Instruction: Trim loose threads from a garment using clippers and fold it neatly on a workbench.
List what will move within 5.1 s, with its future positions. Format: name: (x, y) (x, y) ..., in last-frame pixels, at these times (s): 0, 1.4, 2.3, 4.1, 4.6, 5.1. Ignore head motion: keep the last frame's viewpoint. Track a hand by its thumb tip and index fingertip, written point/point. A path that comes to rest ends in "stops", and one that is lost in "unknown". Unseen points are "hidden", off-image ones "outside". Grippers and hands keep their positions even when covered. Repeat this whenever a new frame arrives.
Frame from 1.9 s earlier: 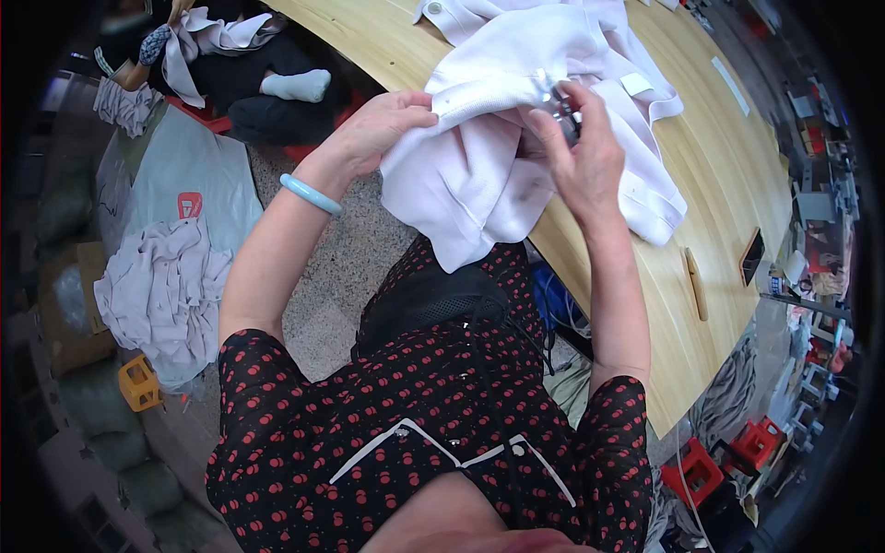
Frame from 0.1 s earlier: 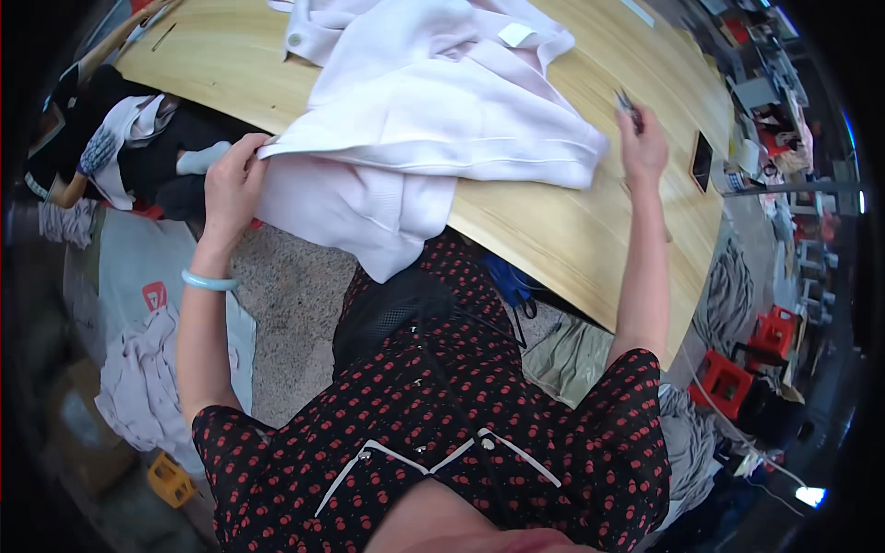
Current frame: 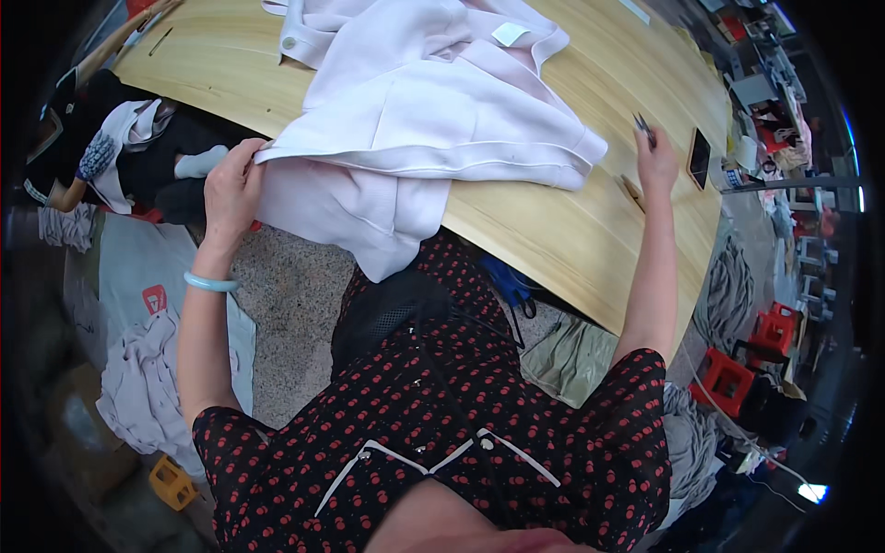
pale pink buttoned cardigan: (419, 145) (448, 127) (431, 130) (463, 126) (456, 120) (449, 122)
metal thread clippers: (644, 130) hidden (663, 184) stops
pointed wooden stick: (633, 194) (633, 194) (639, 176) (663, 241) (657, 231) (653, 206)
left hand: (259, 157)/(262, 139) (320, 174)/(291, 162) (316, 210)/(314, 197) (560, 148)/(557, 133) (564, 162)/(562, 154) (562, 163)/(558, 153)
right hand: (639, 130)/(648, 128) (647, 84)/(642, 73) (625, 187)/(636, 171) (653, 230)/(660, 219) (643, 215)/(650, 201) (595, 216)/(600, 199)

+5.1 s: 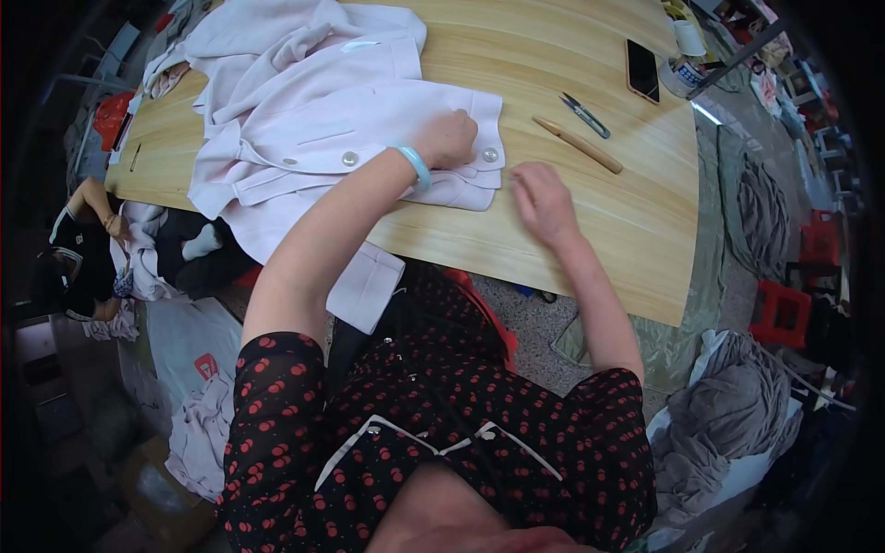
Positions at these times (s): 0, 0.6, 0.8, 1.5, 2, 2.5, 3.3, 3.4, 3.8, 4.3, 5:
pale pink buttoned cardigan: (339, 155) (345, 132) (344, 127) (321, 173) (327, 164) (329, 171) (331, 171) stops
left hand: (465, 145)/(463, 136) (456, 98)/(453, 91) (438, 101)/(444, 88) (476, 138)/(481, 144) (477, 131)/(474, 134) (477, 142)/(477, 149) (478, 166)/(466, 156) (476, 165)/(464, 158) (467, 171)/(459, 163) stops
right hand: (520, 184)/(516, 164) (495, 166)/(486, 154) (484, 176)/(473, 164) (502, 167)/(499, 159) (501, 157)/(499, 147) (489, 154)/(490, 142) (491, 165)/(486, 153) stops

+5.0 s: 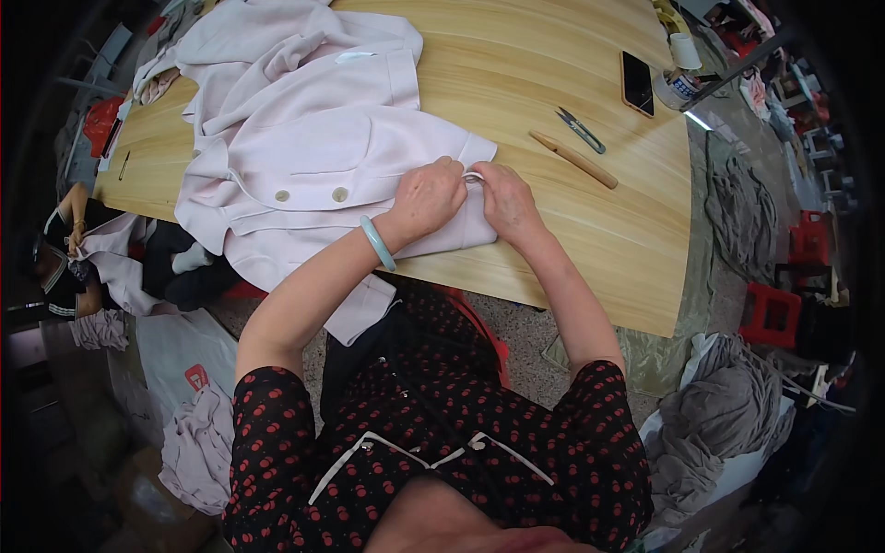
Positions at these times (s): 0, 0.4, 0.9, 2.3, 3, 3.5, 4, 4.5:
pale pink buttoned cardigan: (328, 192) (330, 192) (337, 186) (330, 194) (331, 193) (328, 197) (343, 205) (342, 210)
left hand: (460, 182)/(452, 180) (458, 187)/(452, 184) (462, 189)/(461, 187) (464, 181)/(458, 182) (465, 181)/(462, 178) (452, 192)/(459, 173) (326, 225)/(329, 210) (321, 211)/(317, 205)
right hand: (487, 181)/(477, 168) (488, 186)/(475, 174) (478, 193)/(472, 191) (478, 181)/(476, 182) (485, 177)/(478, 179) (495, 176)/(486, 182) (519, 189)/(511, 192) (533, 176)/(536, 168)

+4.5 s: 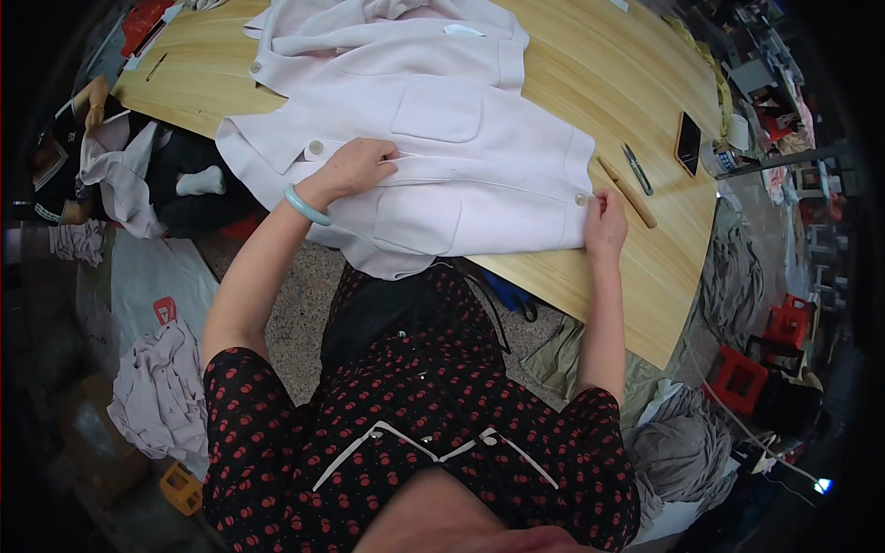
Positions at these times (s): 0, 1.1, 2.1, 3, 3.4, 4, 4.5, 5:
left hand: (396, 166)/(390, 159) (508, 170)/(506, 166) (518, 176)/(504, 174) (510, 190)/(509, 181) (503, 188)/(507, 180) stops
right hand: (596, 198)/(599, 192) (531, 205)/(525, 191) (522, 190)/(528, 181) (526, 193)/(528, 191) stops

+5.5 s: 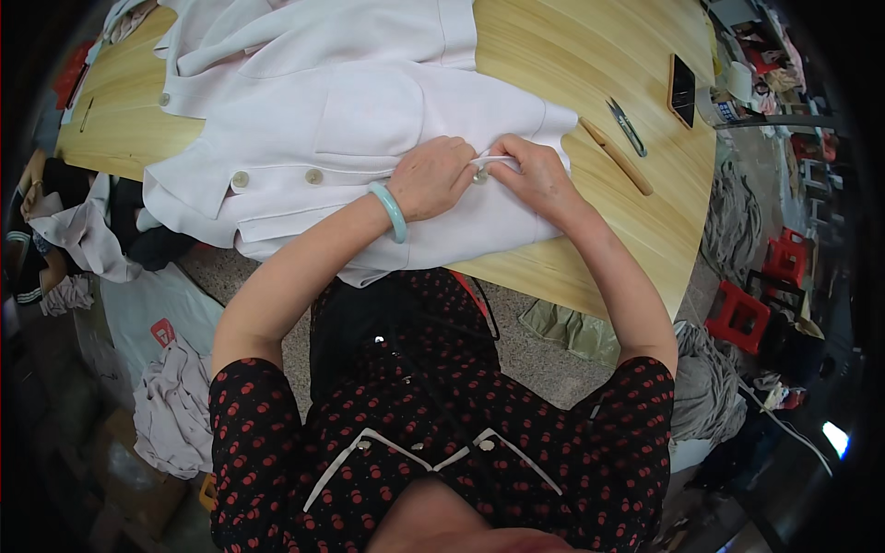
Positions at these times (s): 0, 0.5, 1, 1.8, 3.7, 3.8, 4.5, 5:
left hand: (470, 167)/(464, 163) (475, 152)/(462, 152) (473, 145)/(459, 145) (346, 214)/(337, 195) (379, 158)/(377, 144) (378, 155)/(376, 142) (404, 158)/(396, 141) (403, 138)/(392, 145)
right hand: (495, 165)/(497, 155) (489, 171)/(501, 161) (477, 171)/(489, 162) (573, 163)/(581, 150) (430, 195)/(420, 186) (430, 192)/(420, 184) (429, 179)/(422, 169) (419, 164)/(416, 155)

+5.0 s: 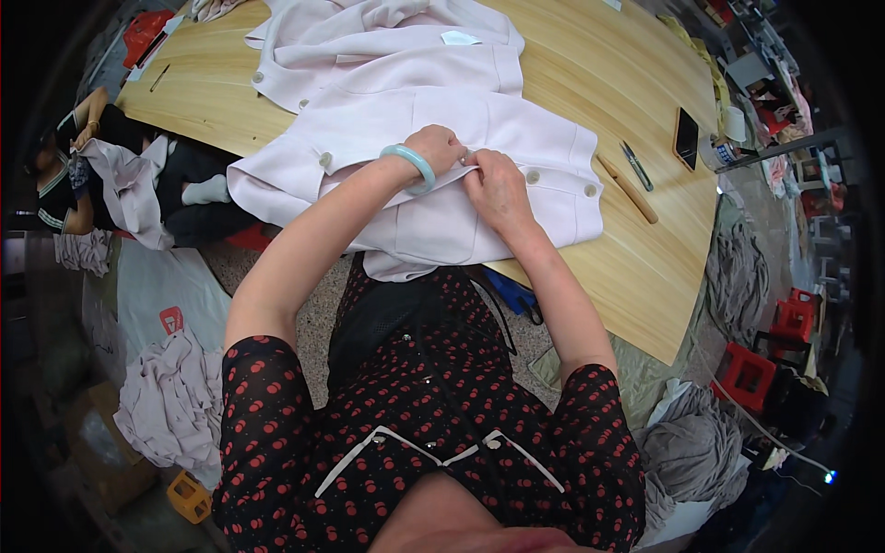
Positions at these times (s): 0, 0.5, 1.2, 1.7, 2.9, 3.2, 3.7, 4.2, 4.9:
pointed wooden stick: (628, 189) (628, 189) (628, 189) (628, 189) (628, 189) (614, 196) (526, 216) (496, 214) (483, 205)
left hand: (462, 151)/(452, 157) (462, 154)/(455, 159) (463, 182)/(455, 162) (458, 177)/(455, 167) (449, 187)/(463, 172) (453, 172)/(450, 165) (459, 162)/(453, 160) (462, 167)/(458, 166) (451, 180)/(447, 173)
right hand: (474, 170)/(472, 163) (475, 169)/(479, 161) (478, 177)/(479, 174) (476, 178)/(478, 175) (625, 196)/(635, 182) (605, 207)/(612, 193) (530, 235)/(537, 221) (494, 233)/(503, 223) (485, 218)/(487, 212)

